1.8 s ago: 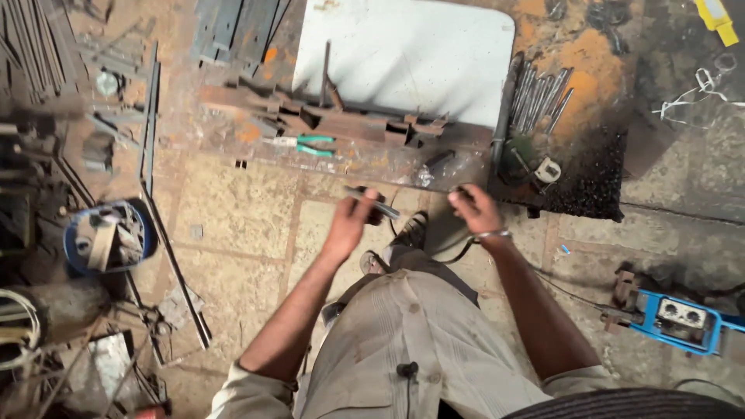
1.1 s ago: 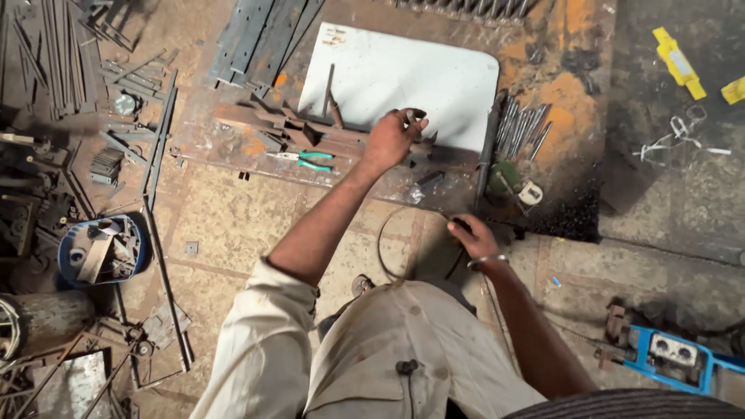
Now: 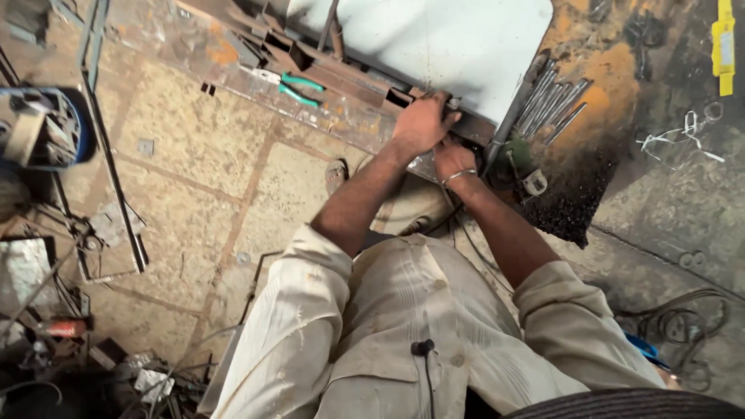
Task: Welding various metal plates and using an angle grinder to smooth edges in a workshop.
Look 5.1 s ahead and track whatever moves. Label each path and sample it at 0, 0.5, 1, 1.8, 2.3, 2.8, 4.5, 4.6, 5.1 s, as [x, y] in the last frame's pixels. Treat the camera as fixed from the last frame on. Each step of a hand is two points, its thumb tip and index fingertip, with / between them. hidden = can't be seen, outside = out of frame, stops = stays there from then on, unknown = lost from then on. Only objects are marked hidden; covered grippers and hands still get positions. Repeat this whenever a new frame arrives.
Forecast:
MIG welding torch with black hose: [513, 107] [513, 107] [513, 107] [513, 107] [513, 107] [524, 86] [505, 236] [504, 235] [510, 217]
short square steel tube: [465, 163] [462, 162] [469, 108] [427, 79] [415, 79] [448, 73] hidden hidden hidden
left hand: [459, 115]/[444, 102] [448, 109]/[438, 96] [427, 101]/[434, 86] [453, 104]/[429, 78] [437, 92]/[412, 70] [465, 95]/[447, 59] [489, 136]/[482, 118] [490, 136]/[480, 119] [497, 132]/[488, 116]
right hand: [439, 155]/[436, 139] [451, 179]/[463, 169] [466, 111]/[484, 83] [458, 170]/[478, 150] [460, 151]/[478, 137] [475, 101]/[502, 95] [455, 231]/[458, 230] [454, 230]/[456, 230] [462, 206]/[458, 209]

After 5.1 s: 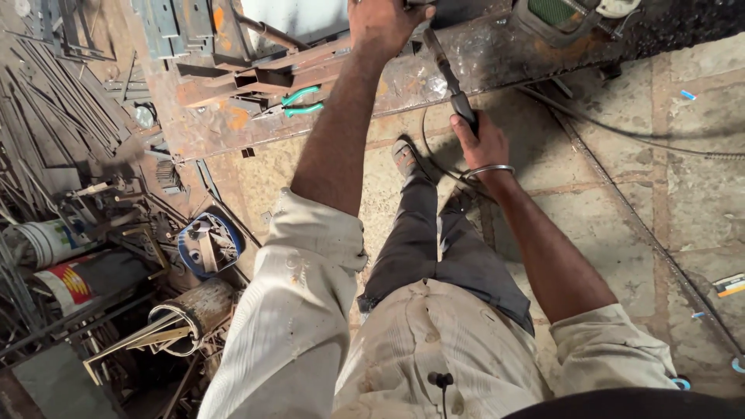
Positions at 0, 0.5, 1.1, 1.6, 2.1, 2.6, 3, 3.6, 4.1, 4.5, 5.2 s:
MIG welding torch with black hose: [463, 111] [458, 106] [453, 104] [455, 105] [510, 137] [643, 117] outside outside outside outside outside
short square steel tube: hidden outside [411, 4] [415, 7] outside [371, 1] [334, 9] stops
left hand: [432, 12]/[413, 4] [431, 20]/outside [431, 20]/outside [434, 22]/outside [427, 15]/outside [410, 34]/outside [398, 151]/[402, 141] [359, 141]/[355, 134] [414, 115]/[404, 94] [394, 61]/[319, 42] [407, 60]/[344, 32]
right hand: [453, 118]/[465, 120] [448, 115]/[461, 123] [443, 115]/[461, 123] [445, 115]/[461, 126] [499, 143]/[505, 147] [657, 107]/[614, 112] outside outside outside outside outside

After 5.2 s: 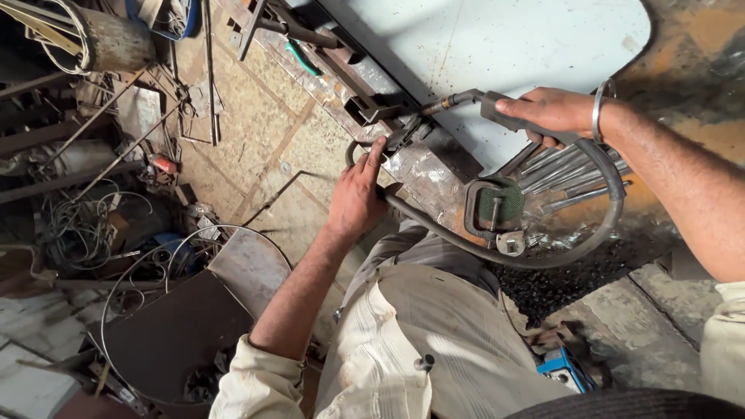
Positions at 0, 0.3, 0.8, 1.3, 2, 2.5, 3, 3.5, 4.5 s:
MIG welding torch with black hose: [514, 114] [515, 111] [516, 110] [515, 113] [519, 118] [520, 125] [517, 135] [513, 139] [514, 164]
left hand: [396, 188]/[380, 134] [399, 190]/[380, 136] [405, 188]/[384, 134] [406, 189]/[385, 131] [406, 185]/[387, 129] [400, 186]/[386, 127] [404, 184]/[386, 125] [386, 202]/[378, 148] [350, 193]/[366, 154]
right hand: [501, 105]/[518, 123] [503, 103]/[521, 125] [503, 103]/[518, 127] [503, 107]/[523, 131] [507, 109]/[521, 134] [509, 118]/[526, 145] [506, 131]/[526, 159] [504, 137]/[520, 160] [505, 160]/[511, 189]

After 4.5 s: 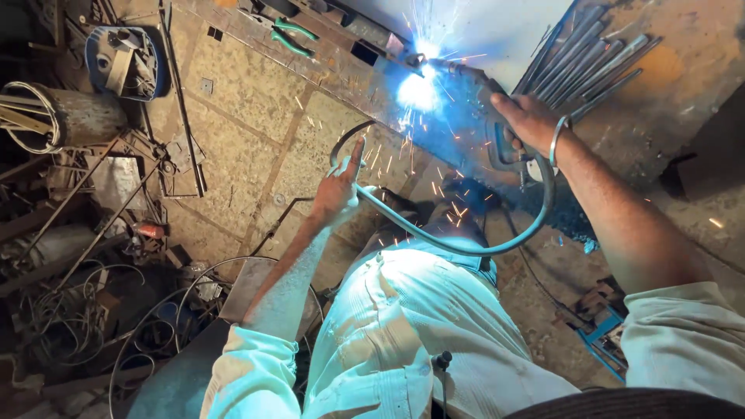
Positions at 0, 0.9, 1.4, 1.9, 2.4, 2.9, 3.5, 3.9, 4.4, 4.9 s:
MIG welding torch with black hose: [501, 102] [455, 117] [446, 112] [438, 106] [428, 113] [431, 126] [434, 129] stops
left hand: [351, 186]/[358, 139] [313, 186]/[295, 140] [301, 189]/[281, 146] [290, 184]/[272, 144] [279, 179]/[269, 139] [275, 172]/[270, 131] stops
right hand: [492, 99]/[504, 129] [452, 106]/[449, 127] [441, 98]/[440, 123] [433, 91]/[431, 115] [428, 97]/[424, 118] [433, 110]/[429, 131] [438, 114]/[431, 137] [440, 116]/[433, 137] stops

